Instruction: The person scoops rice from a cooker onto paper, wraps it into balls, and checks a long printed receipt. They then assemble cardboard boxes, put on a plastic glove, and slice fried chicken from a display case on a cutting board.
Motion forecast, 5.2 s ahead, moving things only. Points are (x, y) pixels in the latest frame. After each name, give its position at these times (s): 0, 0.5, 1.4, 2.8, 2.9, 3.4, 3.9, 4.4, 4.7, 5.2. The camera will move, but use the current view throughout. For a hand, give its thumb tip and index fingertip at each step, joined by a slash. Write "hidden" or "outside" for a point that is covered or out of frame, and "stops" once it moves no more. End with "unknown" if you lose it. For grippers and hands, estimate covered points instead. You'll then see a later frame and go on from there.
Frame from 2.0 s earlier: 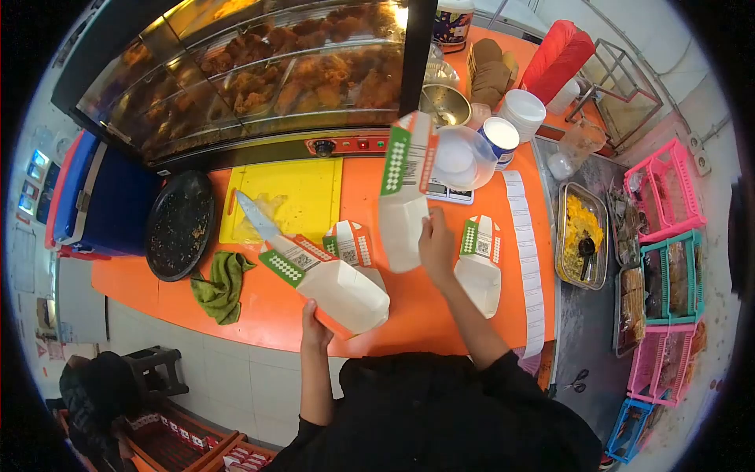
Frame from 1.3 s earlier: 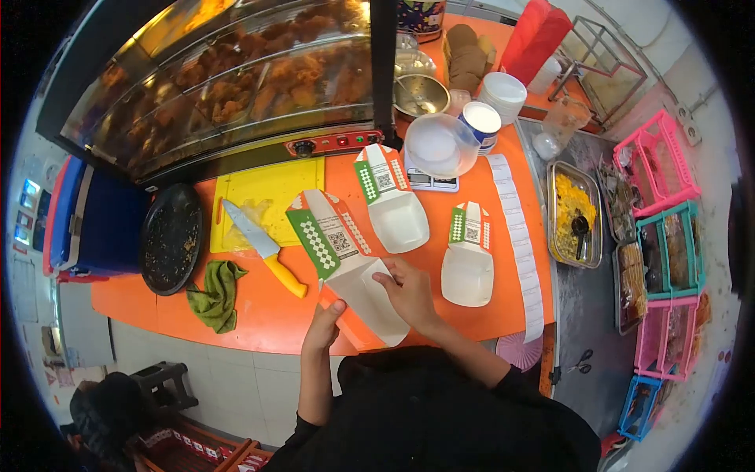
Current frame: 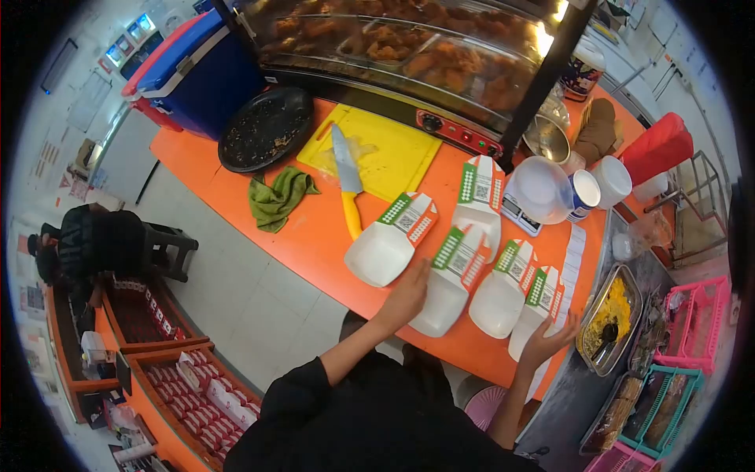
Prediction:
knife with yellow handle: (349, 181) (346, 175) (381, 183) stops
left hand: (418, 285)/(425, 261) (313, 154)/(318, 145) (285, 204)/(285, 200) (268, 278)/(264, 271) (277, 284)/(275, 278) (247, 274)/(248, 266) (170, 232)/(176, 227) (185, 222)/(185, 217) (232, 216)/(231, 210) (292, 217)/(295, 194)
right hand: (546, 318)/(565, 310) (336, 225)/(346, 211) (296, 214)/(296, 211) (274, 195)/(251, 168) (272, 192)/(247, 166) (264, 176)/(247, 158) (153, 226)/(167, 231) (186, 203)/(194, 205) (247, 179)/(247, 168) (365, 224)/(362, 210)

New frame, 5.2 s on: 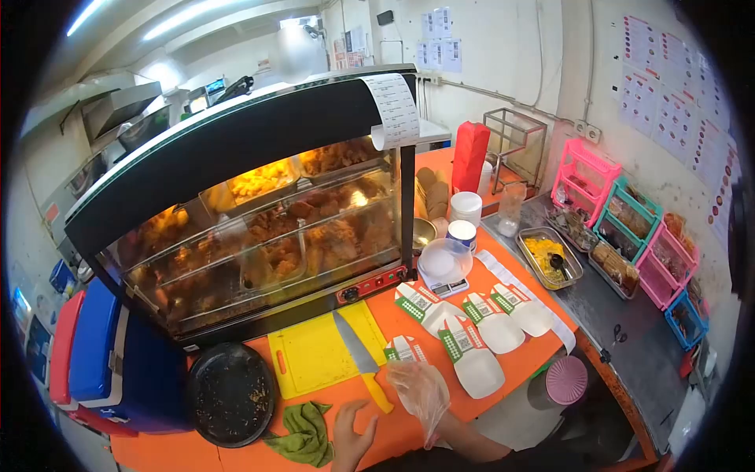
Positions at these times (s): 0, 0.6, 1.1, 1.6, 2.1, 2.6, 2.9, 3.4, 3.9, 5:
left hand: (372, 416)/(359, 402) (348, 397)/(344, 394) (368, 408)/(366, 399) (318, 402)/(318, 402) (380, 359)/(394, 371) (370, 408)/(379, 403) (378, 409)/(384, 405) (423, 384)/(418, 375) (440, 381)/(427, 371) (438, 343)/(430, 331)
right hand: (414, 373)/(399, 371) (361, 394)/(355, 390) (375, 388)/(363, 380) (429, 370)/(424, 383) (488, 329)/(483, 340) (450, 280)/(452, 288) (440, 256)/(436, 270) (458, 314)/(463, 309) (462, 322)/(465, 320) (460, 264)/(467, 270)

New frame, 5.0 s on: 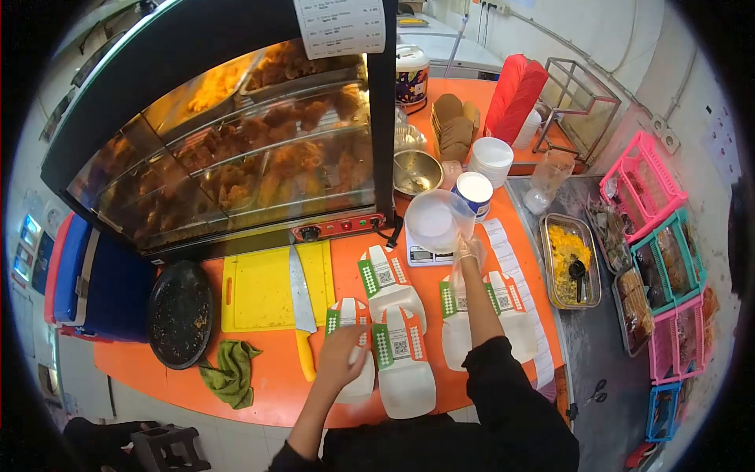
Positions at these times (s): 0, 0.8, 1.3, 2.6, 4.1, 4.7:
translucent plastic bowl: (439, 221) (439, 244) (435, 231) stops
white digital kitchen scale: (432, 254) (438, 280) (433, 276) stops
sliding glass door of display case: (285, 147) (285, 147) (285, 147) (290, 142) (209, 169) (200, 170)
left hand: (366, 345)/(362, 326) (426, 253)/(406, 235) (413, 233)/(399, 228) (258, 403)/(247, 395) stops
right hand: (456, 232)/(464, 241) (469, 241)/(469, 250) (476, 246)/(468, 249) (344, 155)/(354, 122) (222, 146)/(230, 119) (267, 74)/(286, 47)

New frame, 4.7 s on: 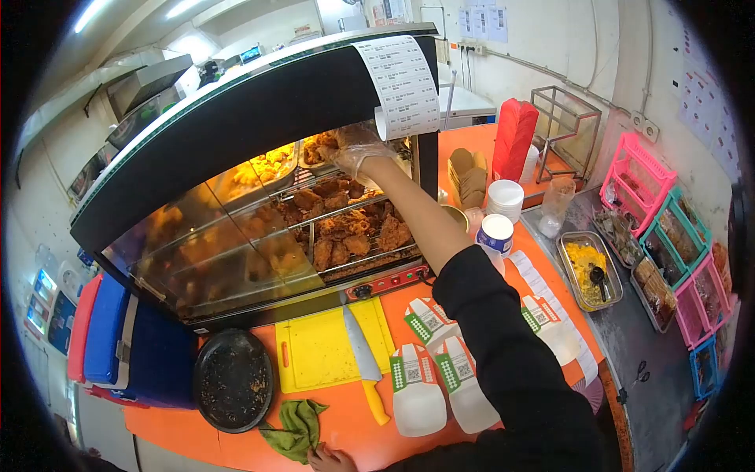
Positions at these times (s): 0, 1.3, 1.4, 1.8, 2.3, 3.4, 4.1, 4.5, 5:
right hand: (327, 150)/(337, 125) (328, 152)/(335, 132) (329, 153)/(334, 135) (358, 146)/(359, 132) (378, 139)/(379, 127) (373, 140)/(371, 127) (374, 119)/(370, 103) (373, 117)/(367, 102) (352, 145)/(340, 135)

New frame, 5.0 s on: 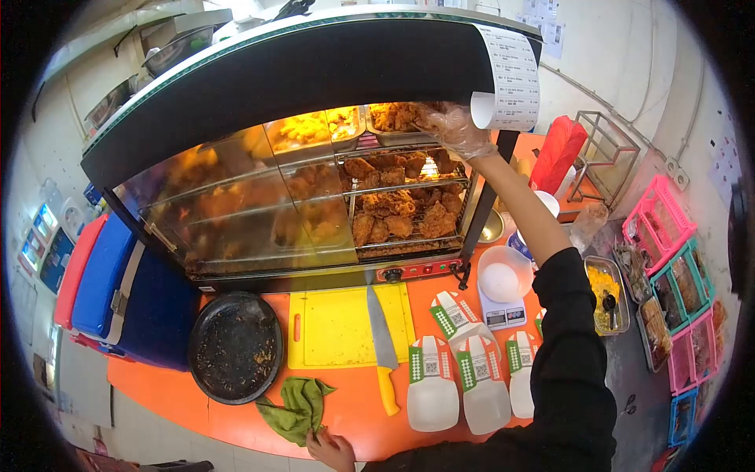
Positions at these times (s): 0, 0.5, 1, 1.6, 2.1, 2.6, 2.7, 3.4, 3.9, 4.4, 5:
handful of fried chicken pieces: (427, 118) (440, 133) (543, 235) (510, 263) (504, 279) stops
right hand: (430, 123)/(421, 109) (433, 146)/(441, 136) (531, 242)/(540, 238) (503, 271)/(506, 265) (504, 274)/(502, 264) (526, 237)/(524, 229) (521, 237)/(518, 228) (444, 172)/(437, 154) (433, 114)/(438, 98) (423, 103)/(427, 82) (425, 115)/(417, 95)

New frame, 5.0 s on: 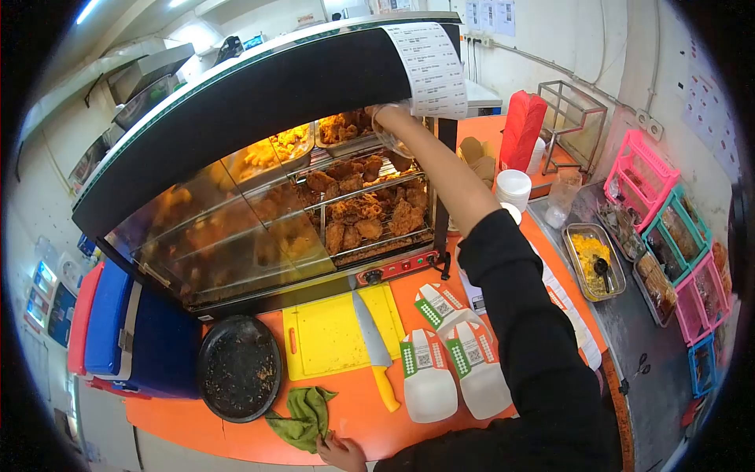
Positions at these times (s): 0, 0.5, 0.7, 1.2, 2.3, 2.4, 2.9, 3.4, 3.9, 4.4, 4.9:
small handful of fried chicken pieces: hidden (365, 129) (387, 169) (488, 249) (485, 258) (485, 258) (485, 258) (485, 258) (485, 258) hidden hidden
right hand: (360, 122)/(352, 104) (379, 138)/(361, 135) (405, 181)/(387, 174) (485, 250)/(485, 238) (486, 266)/(493, 264) (487, 258)/(493, 255) (403, 208)/(390, 193) (383, 188)/(383, 179) (415, 289)/(413, 281) (385, 168)/(377, 153) (473, 238)/(473, 232)

